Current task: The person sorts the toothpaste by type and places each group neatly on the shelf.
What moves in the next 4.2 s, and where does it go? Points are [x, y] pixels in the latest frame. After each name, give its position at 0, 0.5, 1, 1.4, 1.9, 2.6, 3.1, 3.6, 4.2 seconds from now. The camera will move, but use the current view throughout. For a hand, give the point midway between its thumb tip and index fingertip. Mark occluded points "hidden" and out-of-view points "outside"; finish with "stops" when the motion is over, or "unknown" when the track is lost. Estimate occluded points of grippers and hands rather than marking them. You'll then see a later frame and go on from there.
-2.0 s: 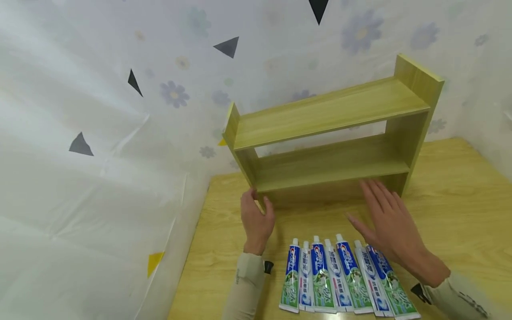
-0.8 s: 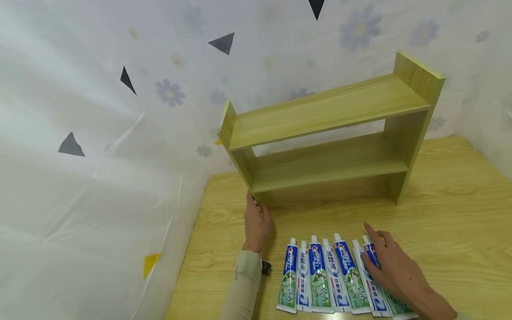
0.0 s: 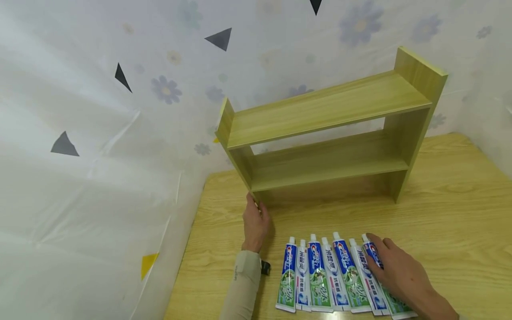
blue and green Crest toothpaste tube: [384, 279] [384, 279] [385, 278] [386, 274] [387, 263] [389, 230] [385, 220] [384, 200] [385, 178]
right hand: [370, 246] [372, 247] [374, 248] [376, 244] [377, 233] [382, 203] [379, 192] [378, 175] [381, 154]

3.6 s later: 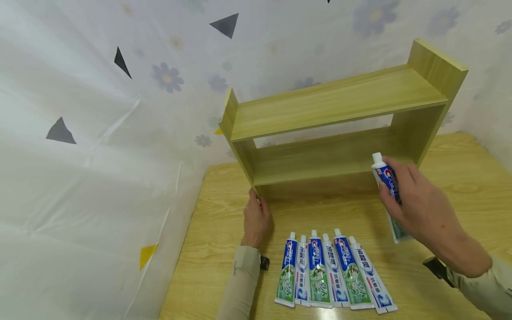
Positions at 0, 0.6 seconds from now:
blue and green Crest toothpaste tube: [393, 199] [396, 177]
right hand: [386, 173] [390, 152]

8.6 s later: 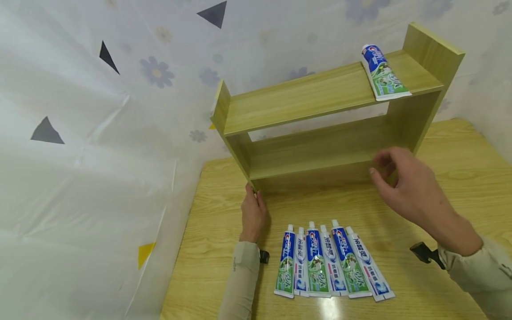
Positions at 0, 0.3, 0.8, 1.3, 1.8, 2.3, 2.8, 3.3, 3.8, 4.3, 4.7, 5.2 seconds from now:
slim white toothpaste tube: [368, 264] [368, 264] [368, 264] [368, 264] [368, 264] [369, 264] [371, 265] [372, 265] [373, 265] [372, 263] [376, 249] [378, 231]
right hand: [377, 169] [373, 181] [368, 203] [356, 220] [351, 233] [353, 236] [359, 240] [359, 243] [360, 245] [361, 242] [365, 229] [368, 212]

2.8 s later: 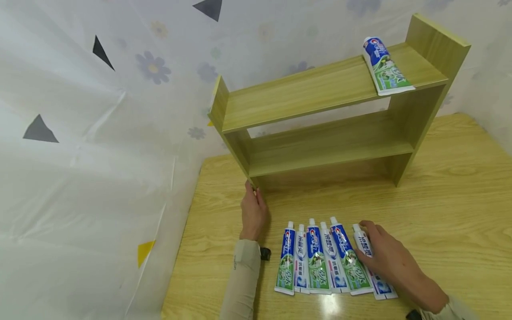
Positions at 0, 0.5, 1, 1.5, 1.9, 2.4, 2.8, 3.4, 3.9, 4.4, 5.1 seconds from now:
slim white toothpaste tube: [372, 262] [372, 262] [373, 263] [373, 260] [377, 247] [380, 229] [382, 215] [384, 196] [386, 185] [384, 173] [380, 155]
right hand: [360, 238] [360, 240] [361, 242] [361, 239] [366, 226] [369, 209] [371, 196] [374, 176] [377, 167] [375, 155] [372, 135]

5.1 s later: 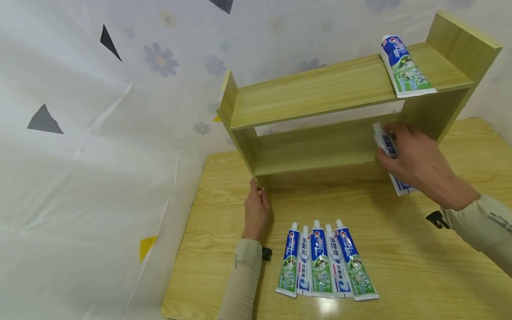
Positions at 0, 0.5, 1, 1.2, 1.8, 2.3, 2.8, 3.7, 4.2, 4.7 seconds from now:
slim white toothpaste tube: [393, 159] [391, 152] [388, 146] [387, 144] [385, 138] stops
right hand: [385, 138] [382, 129] [383, 128] [383, 126] [379, 124] [380, 125] [381, 122] [391, 125] [385, 161] [373, 192]

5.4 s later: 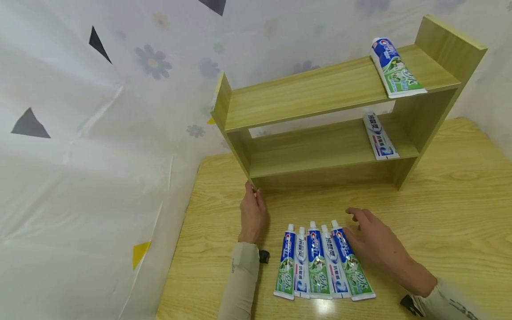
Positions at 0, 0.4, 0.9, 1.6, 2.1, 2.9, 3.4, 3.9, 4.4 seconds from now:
blue and green Crest toothpaste tube: [351, 260] [351, 260] [350, 261] [352, 259] [353, 253] [361, 223] [363, 196] [358, 175] [353, 152]
right hand: [347, 222] [338, 236] [337, 237] [340, 235] [342, 228] [354, 198] [359, 174] [356, 154] [352, 129]

